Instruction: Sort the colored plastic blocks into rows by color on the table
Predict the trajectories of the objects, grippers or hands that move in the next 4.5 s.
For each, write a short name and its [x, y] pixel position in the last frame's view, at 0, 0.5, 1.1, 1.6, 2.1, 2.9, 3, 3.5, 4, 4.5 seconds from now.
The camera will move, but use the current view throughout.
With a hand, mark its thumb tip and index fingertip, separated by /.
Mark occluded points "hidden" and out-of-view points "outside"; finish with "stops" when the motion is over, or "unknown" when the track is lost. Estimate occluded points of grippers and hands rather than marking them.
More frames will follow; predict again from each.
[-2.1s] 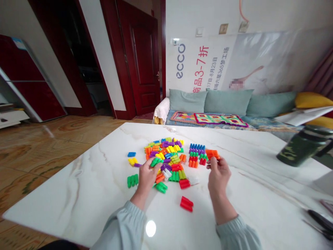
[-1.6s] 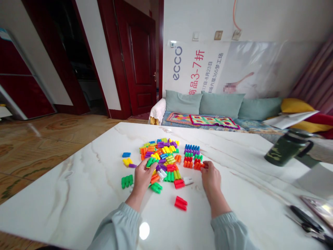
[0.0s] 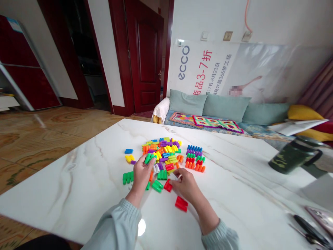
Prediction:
green block: [150, 158] [147, 157] [160, 161] [165, 168] [166, 168] [160, 178] stops
white block: [173, 177] [162, 170] stops
orange block: hidden hidden hidden hidden hidden hidden hidden [150, 152] [144, 154] [154, 158]
left hand: [155, 157]/[152, 155] [152, 155]/[150, 154] [158, 161]/[158, 156] [165, 168]/[165, 168] [165, 168]/[162, 174] [143, 158]/[144, 151] [145, 159]/[147, 149] [145, 155]/[151, 145] [142, 151]/[142, 148] [151, 158]/[152, 153]
right hand: [173, 181]/[172, 176] [181, 215]/[180, 202] [163, 172]/[164, 167] [167, 169]/[167, 170] [168, 167]/[168, 169] [165, 171]/[164, 173] [165, 172]/[164, 175] stops

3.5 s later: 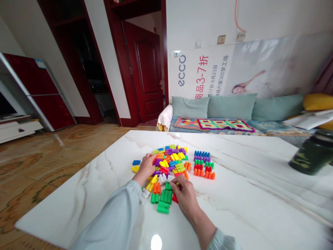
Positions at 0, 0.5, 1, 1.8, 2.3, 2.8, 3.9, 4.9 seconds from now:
orange block: [156, 162] [151, 164] [159, 168] [159, 178] [155, 179] stops
lime green three-peg block: hidden hidden hidden hidden [182, 182] [173, 174] [174, 176] [198, 179]
left hand: [152, 165]/[157, 155] [148, 161]/[149, 158] [157, 168]/[158, 163] [158, 171]/[163, 170] [181, 173]/[187, 164] [173, 177]/[174, 169] [176, 180]/[175, 179] [158, 170]/[162, 173]
right hand: [172, 182]/[171, 186] [172, 183]/[170, 187] [172, 183]/[171, 187] [172, 182]/[172, 186] [185, 172]/[185, 175] [178, 176]/[178, 173] [178, 178]/[180, 175] [204, 177]/[200, 177]

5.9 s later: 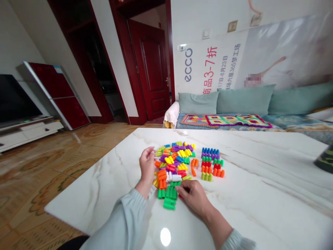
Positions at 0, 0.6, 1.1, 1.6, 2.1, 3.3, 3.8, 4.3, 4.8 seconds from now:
lime green block: hidden [181, 144] [181, 144] [184, 142] [184, 146] [184, 176] [181, 182] stops
left hand: [154, 151]/[155, 148] [177, 144]/[179, 139] [180, 145]/[179, 144] [184, 146]/[184, 141] [183, 148]/[183, 148] [182, 179]/[181, 175] [157, 157]/[161, 147] [158, 155]/[160, 153] [166, 145]/[167, 143]
right hand: [177, 187]/[184, 197] [178, 189]/[182, 195] [178, 189]/[180, 194] [179, 188]/[180, 193] [178, 187]/[179, 191] [181, 179]/[182, 176] [181, 181]/[184, 187] stops

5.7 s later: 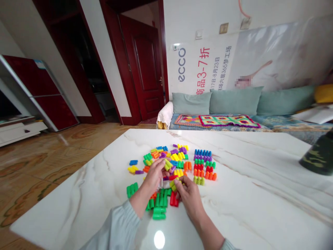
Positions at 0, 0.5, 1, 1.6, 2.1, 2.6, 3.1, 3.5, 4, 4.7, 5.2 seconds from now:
lime green block: [175, 183] [180, 180] [218, 171] [211, 181] [209, 183] stops
lime green block: [168, 165] [175, 180] [177, 181] [176, 180] [179, 183] [181, 187] [223, 181] [219, 183] [218, 184] stops
left hand: [167, 159]/[170, 159] [173, 181]/[174, 174] [176, 186]/[176, 175] [175, 185]/[176, 175] [178, 187]/[179, 180] [179, 193]/[179, 188] [180, 191]/[179, 186] [179, 191]/[179, 187] [157, 174]/[159, 172] [156, 187]/[158, 178] [155, 168]/[147, 153]
right hand: [175, 179]/[178, 186] [178, 182]/[180, 181] [219, 174]/[220, 169] [213, 182]/[211, 178] [183, 191]/[181, 183] [181, 192]/[180, 191] [226, 182]/[227, 182] [222, 186]/[219, 182] [199, 185]/[198, 182] [173, 202]/[173, 187] [175, 199]/[170, 184]

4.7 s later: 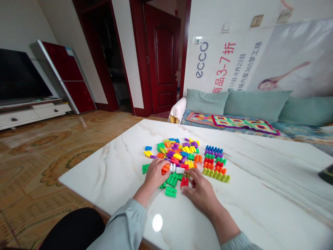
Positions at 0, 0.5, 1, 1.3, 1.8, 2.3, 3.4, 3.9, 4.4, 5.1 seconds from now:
white block: [180, 170] [180, 170] [180, 170] [180, 170] [180, 170] [180, 170] [180, 170] [180, 170] [180, 170] [168, 163]
left hand: [168, 172]/[170, 164] [168, 155]/[162, 141] [173, 165]/[174, 154] [172, 164]/[174, 157] [171, 163]/[172, 159] [171, 163]/[172, 159] [167, 155]/[167, 150] [164, 155]/[166, 149] [170, 174]/[172, 169] [168, 162]/[168, 157]
right hand: [183, 185]/[184, 174] [185, 183]/[181, 170] [177, 183]/[177, 172] [176, 183]/[175, 169] [178, 183]/[176, 172] [177, 183]/[175, 172] [180, 175]/[179, 166] [184, 172]/[183, 171] [185, 181]/[181, 177] [182, 173]/[183, 167]

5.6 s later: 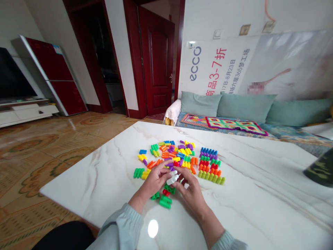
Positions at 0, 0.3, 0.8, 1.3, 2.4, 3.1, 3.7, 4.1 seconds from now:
white block: [173, 178] [174, 180] [206, 183] stops
white block: hidden hidden hidden hidden [153, 169] [188, 181] [216, 182] [214, 184]
left hand: [173, 173]/[173, 161] [174, 176]/[176, 165] [164, 169]/[167, 164] [158, 165]/[161, 161] [156, 173]/[155, 168] [187, 184]/[186, 178] [165, 172]/[167, 169] [161, 176]/[168, 166]
right hand: [173, 182]/[173, 168] [173, 183]/[175, 176] [204, 183]/[209, 181] [202, 179]/[210, 177] [184, 188]/[182, 182] [188, 182]/[191, 179] [220, 180]/[214, 178] [222, 179]/[216, 175]

